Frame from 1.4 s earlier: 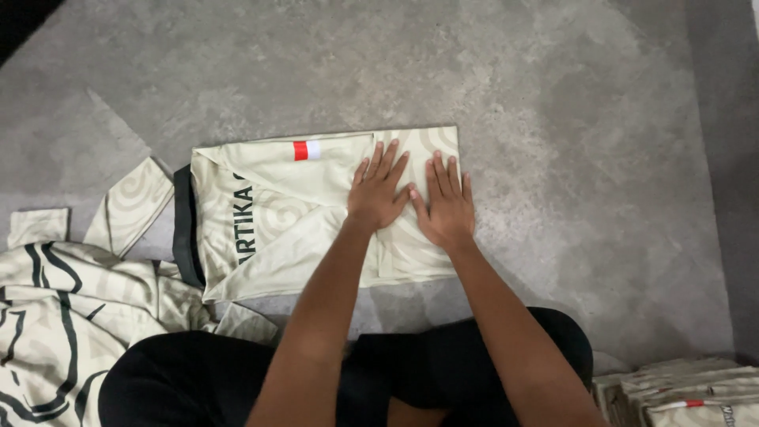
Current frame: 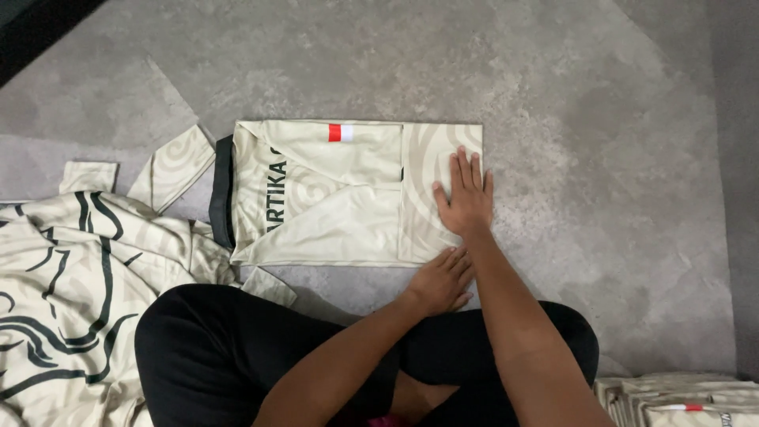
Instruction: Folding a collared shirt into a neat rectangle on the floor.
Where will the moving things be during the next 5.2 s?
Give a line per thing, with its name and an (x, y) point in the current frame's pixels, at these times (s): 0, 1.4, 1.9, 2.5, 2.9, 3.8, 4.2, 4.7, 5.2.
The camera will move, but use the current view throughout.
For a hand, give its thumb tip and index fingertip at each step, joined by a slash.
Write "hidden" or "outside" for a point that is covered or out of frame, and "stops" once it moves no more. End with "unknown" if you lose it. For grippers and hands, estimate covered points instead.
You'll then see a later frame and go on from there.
cream polo shirt with dark collar: (350, 193) (350, 193) (350, 193) (310, 175) (305, 177) (301, 172) (294, 183) (315, 197) (330, 198)
left hand: (473, 299)/(473, 267) (342, 256)/(348, 234) (260, 170)/(253, 172) (276, 165)/(273, 166) (268, 161)/(271, 160) (273, 167)/(268, 171) (274, 187)/(257, 186) (282, 218)/(271, 216) (282, 205)/(274, 204)
right hand: (435, 185)/(454, 157) (467, 187)/(487, 161) (404, 138)/(408, 128) (258, 138)/(251, 146) (258, 138)/(256, 140) (259, 138)/(260, 141) (260, 175)/(248, 174) (259, 178)/(262, 174) (315, 213)/(308, 201)

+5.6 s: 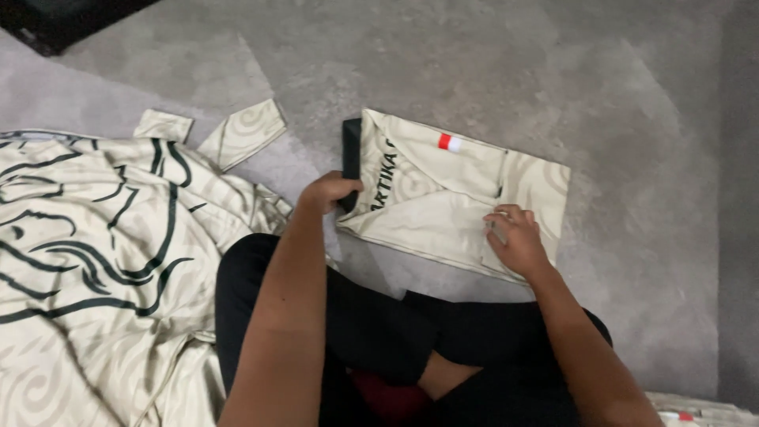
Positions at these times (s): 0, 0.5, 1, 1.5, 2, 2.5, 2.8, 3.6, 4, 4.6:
cream polo shirt with dark collar: (453, 196) (459, 201) (460, 193) (453, 185) (446, 175) (447, 187) (445, 182) (448, 187) (447, 189) (445, 182)
left hand: (364, 186)/(352, 183) (374, 177)/(362, 174) (381, 174)/(372, 171) (358, 142)/(353, 141) (369, 117)/(365, 119) (345, 141)/(325, 141) (334, 159)/(323, 136) (325, 210)/(306, 196) (316, 184)/(307, 179) (361, 200)/(353, 186)
right hand: (490, 236)/(485, 222) (514, 236)/(519, 232) (373, 134)/(382, 137) (380, 135)/(386, 131) (376, 129)/(377, 125) (401, 158)/(399, 146) (499, 188)/(518, 169) (508, 201)/(527, 187) stops

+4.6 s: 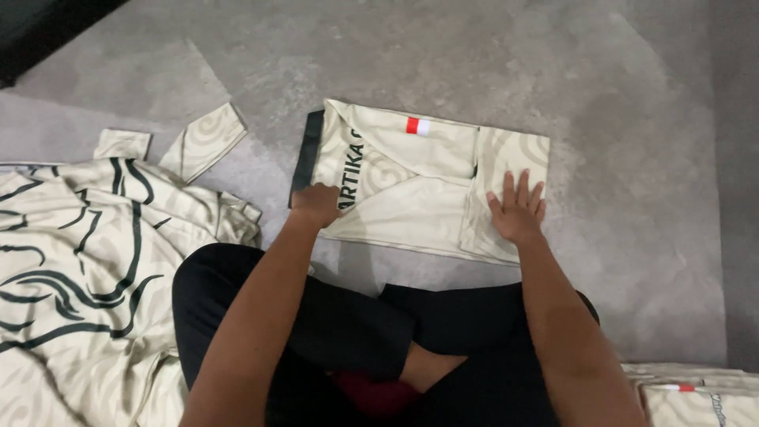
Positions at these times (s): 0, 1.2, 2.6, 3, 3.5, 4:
cream polo shirt with dark collar: (425, 181) (437, 182) (440, 190) (432, 185) (388, 179) (372, 177)
left hand: (340, 211)/(331, 197) (554, 243)/(539, 247) (320, 194)/(307, 190) (317, 196)/(306, 188) (315, 197)/(312, 191) (373, 192)/(371, 179)
right hand: (490, 191)/(510, 175) (558, 194)/(560, 177) (548, 212)/(555, 179) (524, 195)/(525, 156) (357, 179)/(355, 143) (397, 146)/(390, 129)

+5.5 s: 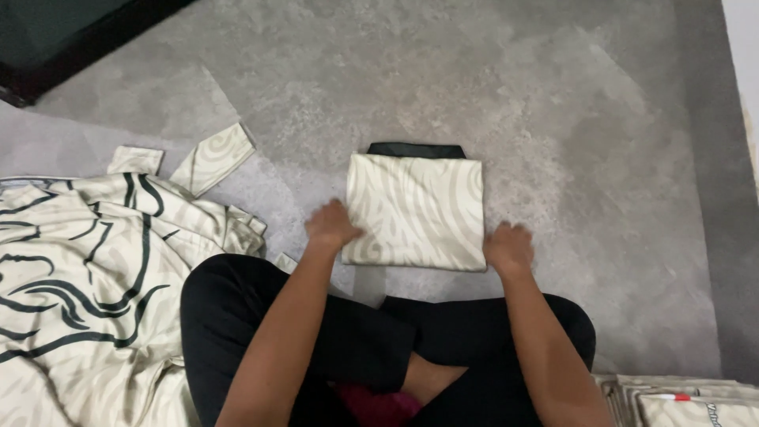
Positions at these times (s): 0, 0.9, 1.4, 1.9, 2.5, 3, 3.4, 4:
cream polo shirt with dark collar: (416, 208) (423, 215) (423, 215) (424, 218) (415, 226) (408, 221) (412, 220) (446, 218)
left hand: (359, 230)/(337, 212) (406, 204)/(399, 169) (442, 273)/(445, 231) (387, 232)/(385, 211) (424, 237)/(411, 223) (474, 210)/(438, 206) (459, 210)/(451, 204) (412, 186)/(420, 190)
right hand: (488, 237)/(503, 237) (467, 193)/(485, 178) (432, 221)/(450, 198) (480, 226)/(509, 220) (458, 227)/(467, 226) (441, 236)/(441, 228) (512, 220)/(505, 212) (541, 205)/(521, 209)

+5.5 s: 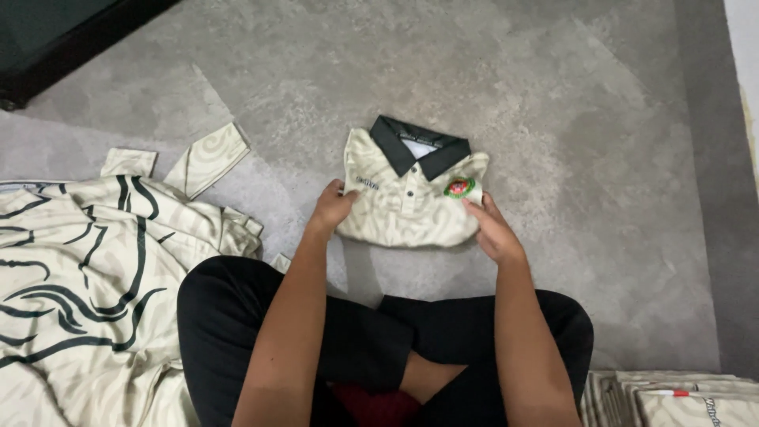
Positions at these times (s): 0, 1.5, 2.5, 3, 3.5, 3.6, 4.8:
cream polo shirt with dark collar: (413, 190) (417, 220) stops
left hand: (359, 194)/(351, 191) (355, 247)/(353, 241) (471, 179)/(472, 180) (453, 177)/(448, 163) (399, 198)/(390, 167) (389, 198)/(387, 169) (361, 226)/(338, 206)
right hand: (463, 199)/(467, 190) (478, 269)/(484, 246) (479, 235)/(479, 243) (475, 221)/(489, 209) (419, 214)/(433, 185) stops

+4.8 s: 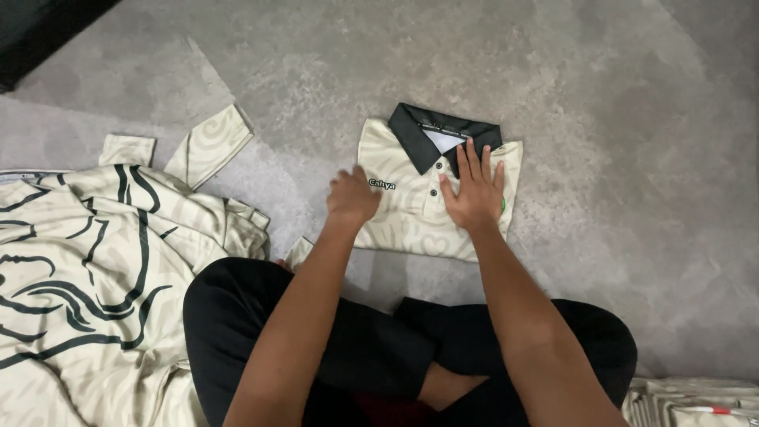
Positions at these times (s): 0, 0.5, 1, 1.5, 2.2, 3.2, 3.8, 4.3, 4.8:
cream polo shirt with dark collar: (435, 187) (436, 187) (436, 184) (435, 185) (438, 166) (437, 189) stops
left hand: (380, 193)/(356, 172) (372, 214)/(361, 209) (374, 214)/(356, 212) (373, 225)/(356, 212) (379, 205)/(360, 199) (362, 228)/(360, 227) (375, 208)/(358, 188) (511, 190)/(520, 170) (516, 185)/(525, 159)
right hand: (442, 177)/(459, 148) (443, 179)/(460, 148) (442, 177)/(459, 146) (441, 177)/(458, 147) (507, 151)/(511, 142) (502, 243)/(509, 246) (502, 232)/(506, 239) (503, 231)/(502, 240) (494, 259)/(503, 265)

